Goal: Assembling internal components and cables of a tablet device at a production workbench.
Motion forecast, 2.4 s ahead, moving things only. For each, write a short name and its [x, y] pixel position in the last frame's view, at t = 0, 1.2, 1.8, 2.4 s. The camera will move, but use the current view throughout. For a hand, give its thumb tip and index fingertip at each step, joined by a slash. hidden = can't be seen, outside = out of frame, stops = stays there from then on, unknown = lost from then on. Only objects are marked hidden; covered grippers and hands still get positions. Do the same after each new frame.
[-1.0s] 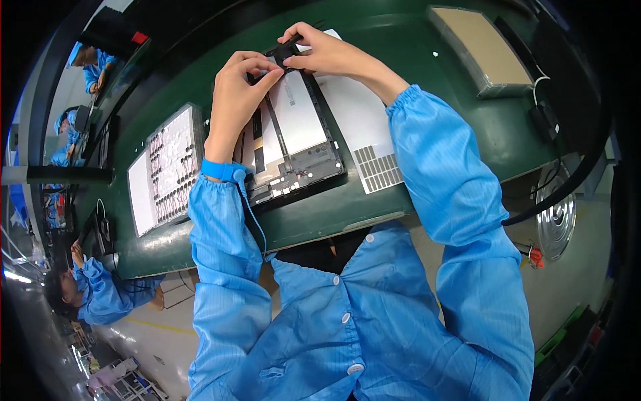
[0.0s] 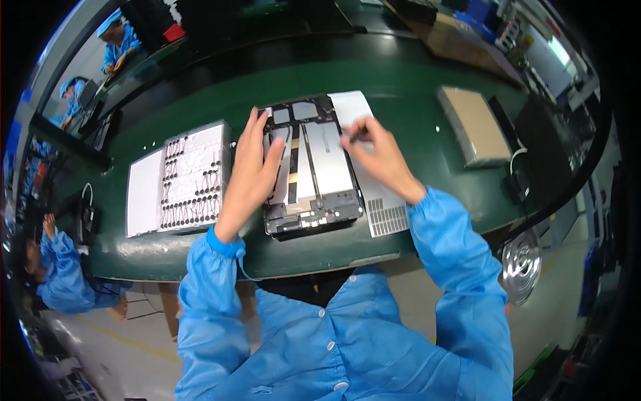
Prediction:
white backing sheet with grey adhesive strips: [373, 170] [375, 151] [361, 133] [363, 136]
black tweezers: [358, 135] [371, 89] [387, 141] [401, 119]
left hand: [283, 140]/[268, 114] [299, 160]/[308, 149] [363, 181]/[358, 149] [360, 177]/[356, 157]
right hand: [342, 139]/[352, 130] [360, 95]/[356, 90] [380, 177]/[371, 144] [383, 150]/[379, 126]

